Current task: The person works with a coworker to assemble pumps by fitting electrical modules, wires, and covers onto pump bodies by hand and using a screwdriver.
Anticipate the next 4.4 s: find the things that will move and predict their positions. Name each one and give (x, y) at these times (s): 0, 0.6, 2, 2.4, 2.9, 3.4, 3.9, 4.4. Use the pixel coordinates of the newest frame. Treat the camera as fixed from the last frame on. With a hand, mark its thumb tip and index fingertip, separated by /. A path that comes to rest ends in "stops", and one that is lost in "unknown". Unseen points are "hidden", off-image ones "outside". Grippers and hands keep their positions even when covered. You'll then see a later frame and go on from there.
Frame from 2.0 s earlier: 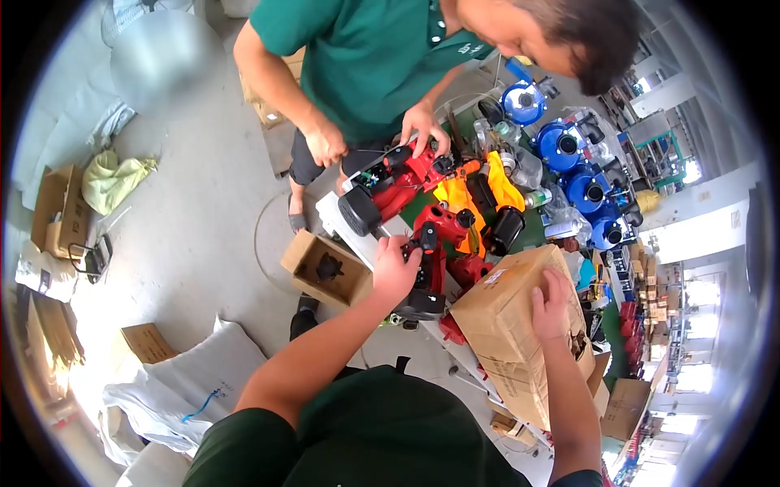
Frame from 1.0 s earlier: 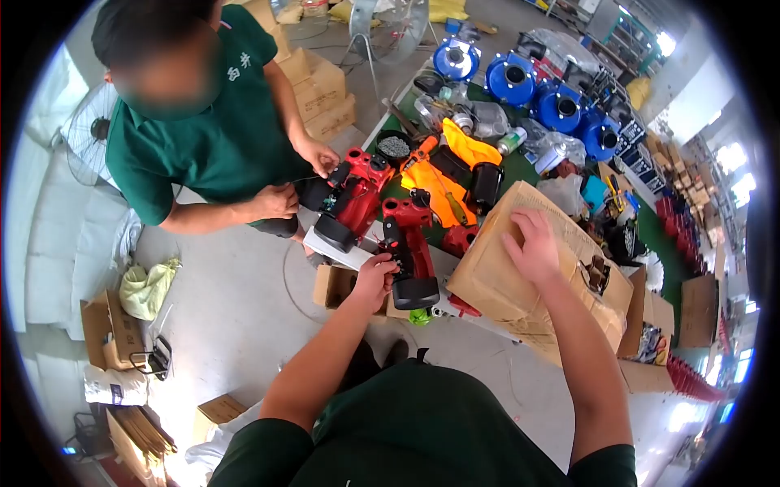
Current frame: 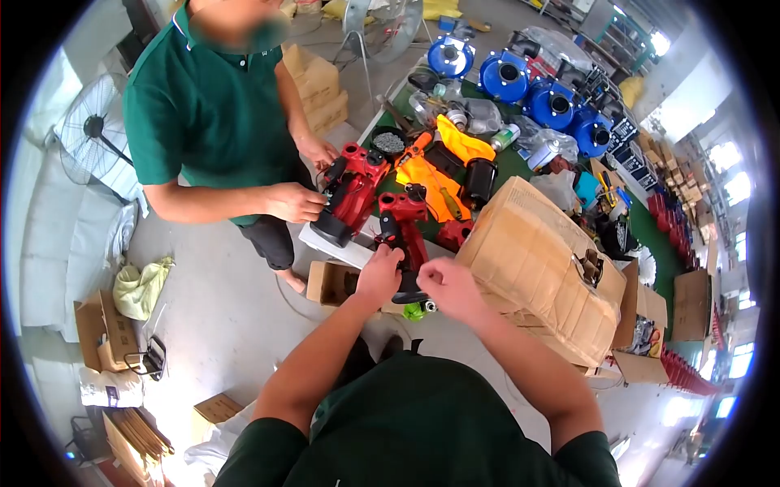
left hand: (397, 271)/(399, 259) (402, 276)/(403, 269) (394, 250)/(400, 247) stops
right hand: (420, 279)/(423, 274) (390, 270)/(380, 266) (417, 236)/(416, 233) (419, 240)/(419, 239) (417, 245)/(417, 246) (417, 248)/(415, 245) (420, 243)/(420, 241) (411, 248)/(414, 247)

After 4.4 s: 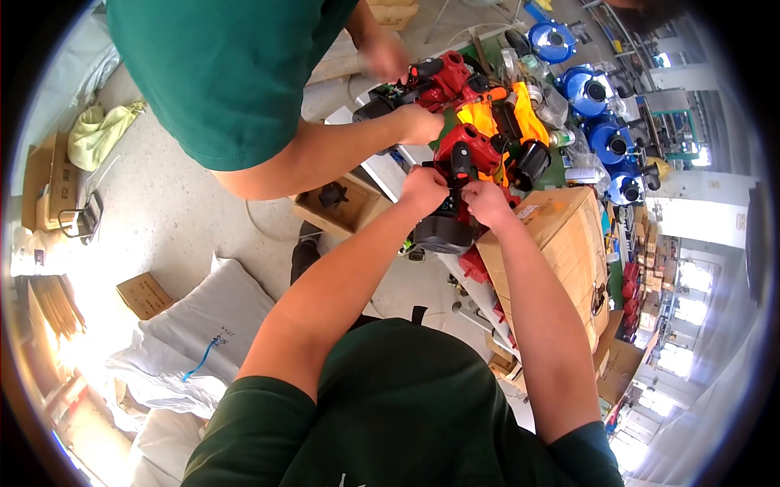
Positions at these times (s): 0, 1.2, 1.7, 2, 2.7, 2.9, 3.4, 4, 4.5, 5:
left hand: (443, 189)/(442, 186) (442, 185)/(444, 179) (435, 186)/(430, 179) (446, 183)/(436, 182) (441, 179)/(433, 172) (415, 165)/(407, 162) (403, 192)/(402, 191) (401, 192)/(402, 191) (399, 199)/(398, 194) (407, 175)/(418, 166)
right hand: (463, 195)/(462, 194) (470, 192)/(469, 187) (473, 194)/(472, 190) (466, 192)/(468, 186) (470, 192)/(471, 188) (473, 181)/(473, 178) (467, 171)/(466, 175) (485, 200)/(489, 188) (575, 233)/(579, 228) (571, 232)/(574, 229)

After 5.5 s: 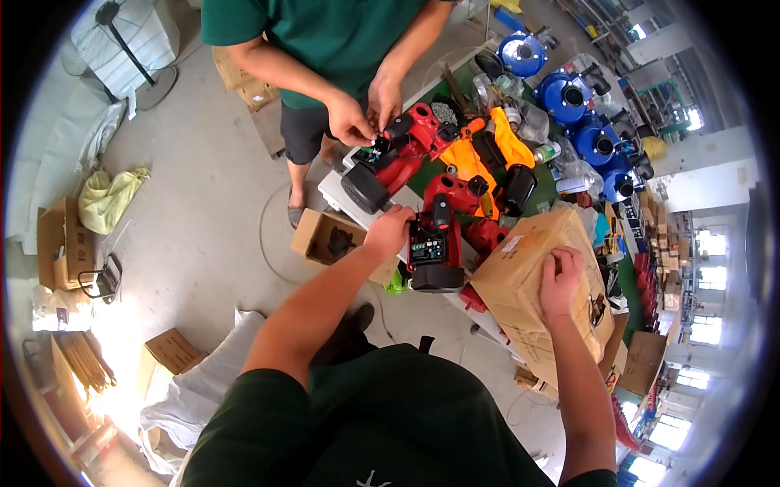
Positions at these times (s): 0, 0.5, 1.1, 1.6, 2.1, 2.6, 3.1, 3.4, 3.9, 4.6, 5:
left hand: (406, 226)/(411, 217) (421, 239)/(426, 233) (423, 225)/(425, 227) (432, 231)/(436, 231) (429, 233)/(428, 217) (434, 241)/(434, 233) stops

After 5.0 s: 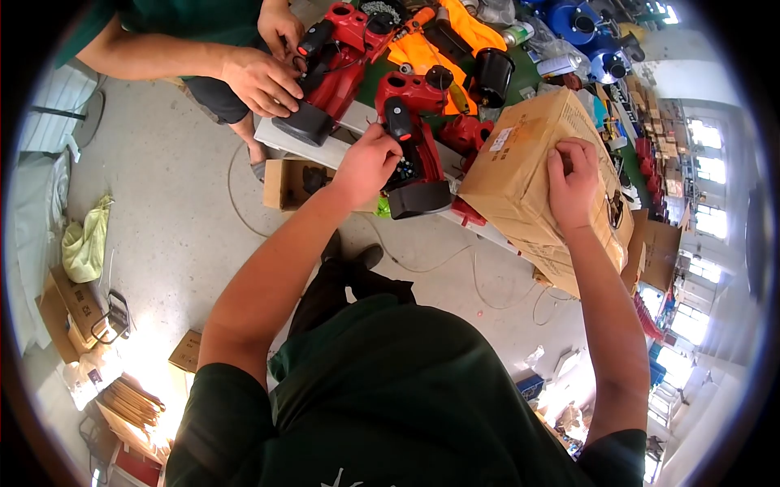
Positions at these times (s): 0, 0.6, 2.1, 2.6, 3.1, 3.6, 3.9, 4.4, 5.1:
red and black water pump: (412, 145) (415, 160) (401, 142) (409, 147) stops
left hand: (393, 158)/(396, 153) (397, 179)/(398, 173) (380, 189)/(361, 166) (378, 140)/(362, 120) (363, 131)/(366, 133) (351, 138)/(353, 142) (354, 145)/(353, 150) (351, 154)/(352, 157) (349, 147)/(348, 152)

